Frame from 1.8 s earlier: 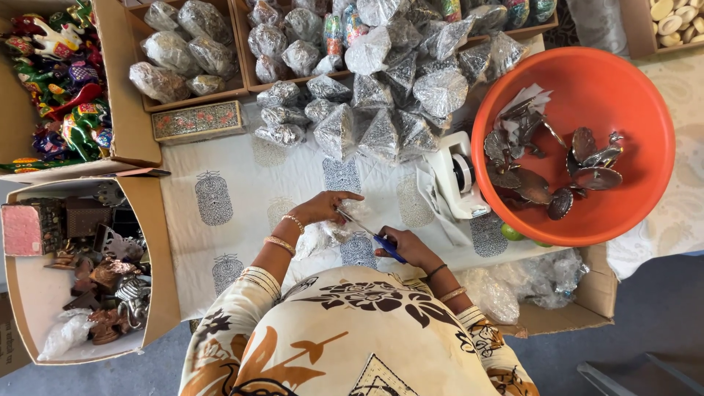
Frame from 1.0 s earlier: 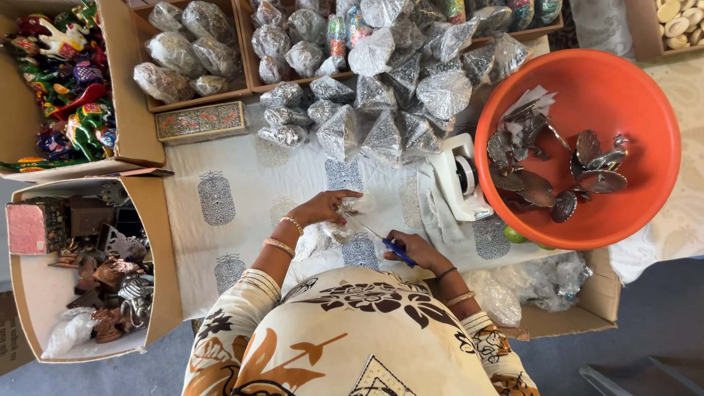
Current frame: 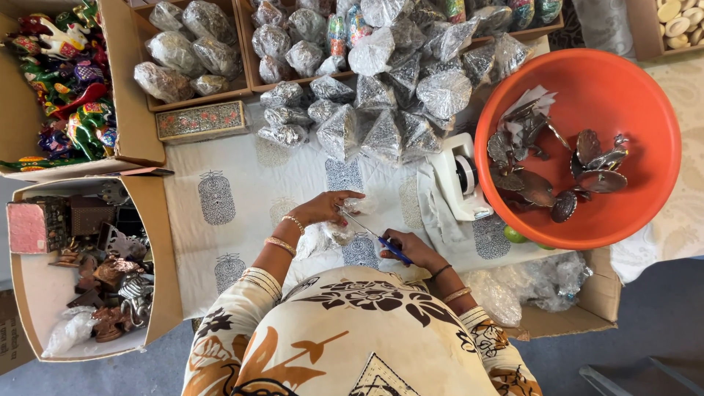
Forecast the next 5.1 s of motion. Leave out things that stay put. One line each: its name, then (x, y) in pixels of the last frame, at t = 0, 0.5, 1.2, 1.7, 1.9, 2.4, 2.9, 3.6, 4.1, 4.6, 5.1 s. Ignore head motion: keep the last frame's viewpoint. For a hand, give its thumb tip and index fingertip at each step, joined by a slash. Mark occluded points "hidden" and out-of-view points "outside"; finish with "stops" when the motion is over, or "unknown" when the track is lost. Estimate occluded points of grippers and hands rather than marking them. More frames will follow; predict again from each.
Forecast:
blue-handled scissors: (381, 240) (381, 239) (381, 238) (383, 236) (382, 236) (381, 236) (381, 235) (391, 229) (408, 219) stops
small clear plastic scrap: hidden hidden hidden hidden hidden hidden hidden (352, 196) (348, 194) (383, 208) hidden
left hand: (344, 227)/(364, 197) (344, 228)/(365, 198) (345, 228)/(364, 195) (344, 226)/(362, 193) (344, 226)/(362, 191) (345, 227)/(363, 190) (345, 227)/(363, 189) (343, 222)/(355, 178) (348, 206)/(359, 179) (374, 213)/(384, 209) (285, 217)/(283, 205)
right hand: (379, 255)/(383, 246) (382, 252)/(384, 244) (382, 253)/(383, 243) (384, 253)/(387, 244) (382, 254)/(387, 243) (381, 254)/(385, 242) (379, 251)/(384, 242) (383, 248)/(393, 232) (414, 243)/(420, 220) (391, 218)/(392, 208) (463, 284)/(467, 277)

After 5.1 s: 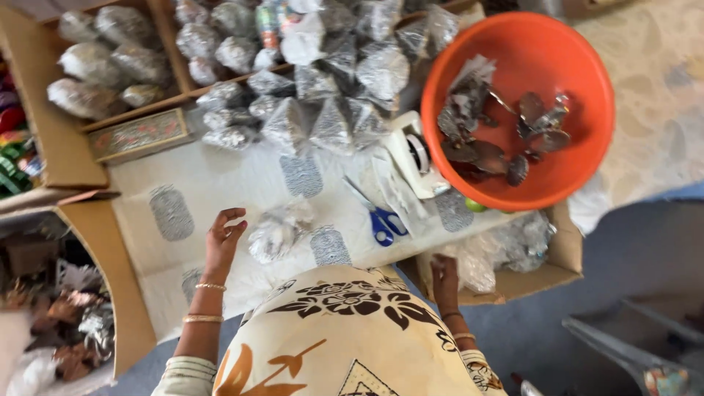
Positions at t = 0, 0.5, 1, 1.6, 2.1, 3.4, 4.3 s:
left hand: (243, 224)/(241, 212) (247, 232)/(244, 221) (263, 232)/(259, 212) (270, 234)/(258, 208) (270, 251)/(261, 219) (269, 249)/(269, 216) (276, 231)/(281, 203)
right hand: (434, 266)/(437, 258) (416, 249)/(416, 241) (372, 259)/(375, 254) (292, 201)/(288, 191) (287, 211)/(277, 201) (277, 237)/(269, 213) (287, 214)/(288, 205)

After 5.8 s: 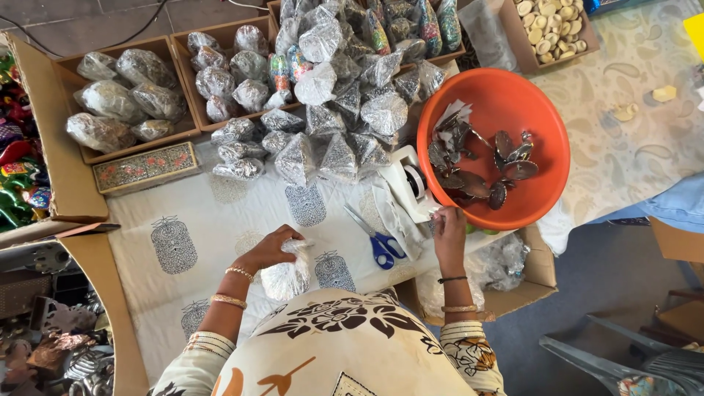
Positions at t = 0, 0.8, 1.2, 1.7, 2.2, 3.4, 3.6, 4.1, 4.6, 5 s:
metal ornament in clear plastic bag: (287, 273) (287, 274) (287, 277) (287, 278) (289, 278) (289, 278) (289, 277) (288, 278) (291, 280) (288, 253)
left hand: (294, 260)/(302, 241) (295, 261)/(303, 242) (294, 265)/(303, 244) (294, 265)/(304, 245) (296, 265)/(306, 245) (294, 266)/(297, 247) (291, 267)/(296, 246) (290, 271)/(300, 249) (291, 278)/(299, 257) (275, 244)/(287, 229)
right hand: (438, 215)/(440, 213) (435, 222)/(435, 222) (435, 222)/(436, 223) (432, 230)/(432, 228) (335, 233)/(335, 235) (310, 251)/(305, 244) (320, 253)/(306, 241) (310, 261)/(307, 251) (309, 265)/(305, 256) (309, 239)/(311, 241)

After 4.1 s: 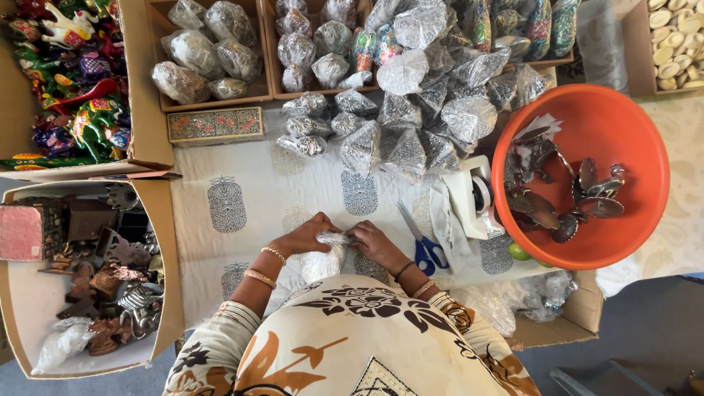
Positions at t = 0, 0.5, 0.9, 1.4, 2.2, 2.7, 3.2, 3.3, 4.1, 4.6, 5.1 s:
metal ornament in clear plastic bag: (324, 259) (327, 261) (329, 234) (337, 231) (346, 253) (347, 256) (347, 256) (347, 257) (342, 260) stops
left hand: (328, 253)/(341, 233) (328, 259)/(338, 240) (320, 224)/(333, 210) (319, 234)/(331, 212) (340, 250)/(347, 235) (340, 254)/(347, 243) (340, 255)/(348, 243) (341, 254)/(348, 241) (352, 250)/(352, 235) (358, 248)/(360, 232) (358, 247)/(357, 232)
right hand: (349, 247)/(348, 236) (348, 251)/(346, 242) (351, 224)/(353, 226) (358, 225)/(356, 224) (365, 248)/(356, 233) (357, 245)/(359, 224) (355, 247)/(352, 224) (354, 244)/(353, 224) (355, 244)/(355, 227) (355, 244)/(359, 232) (356, 245)/(360, 233)

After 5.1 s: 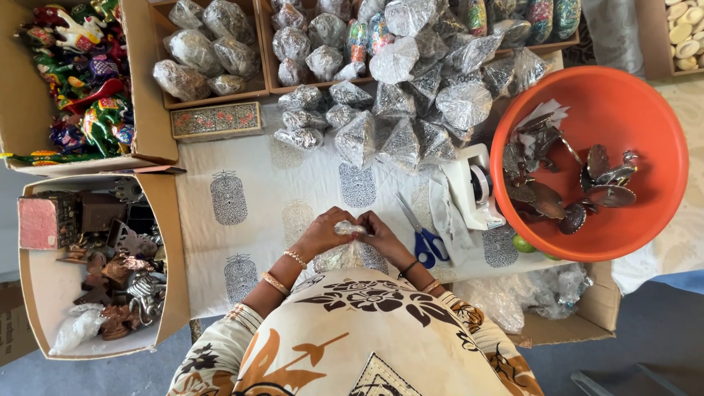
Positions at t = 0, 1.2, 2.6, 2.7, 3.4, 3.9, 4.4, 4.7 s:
left hand: (355, 238)/(355, 223) (342, 229)/(346, 215) (344, 232)/(349, 218) (345, 232)/(351, 218) (343, 234)/(350, 220) (344, 236)/(351, 220) (346, 229)/(349, 217) (344, 227)/(349, 217)
right hand: (354, 236)/(358, 224) (460, 212)/(460, 211) (488, 231)/(490, 229) (488, 229)/(487, 230) (483, 243)/(484, 245) (359, 236)/(362, 234) (348, 229)/(351, 229) (348, 227)/(352, 227)

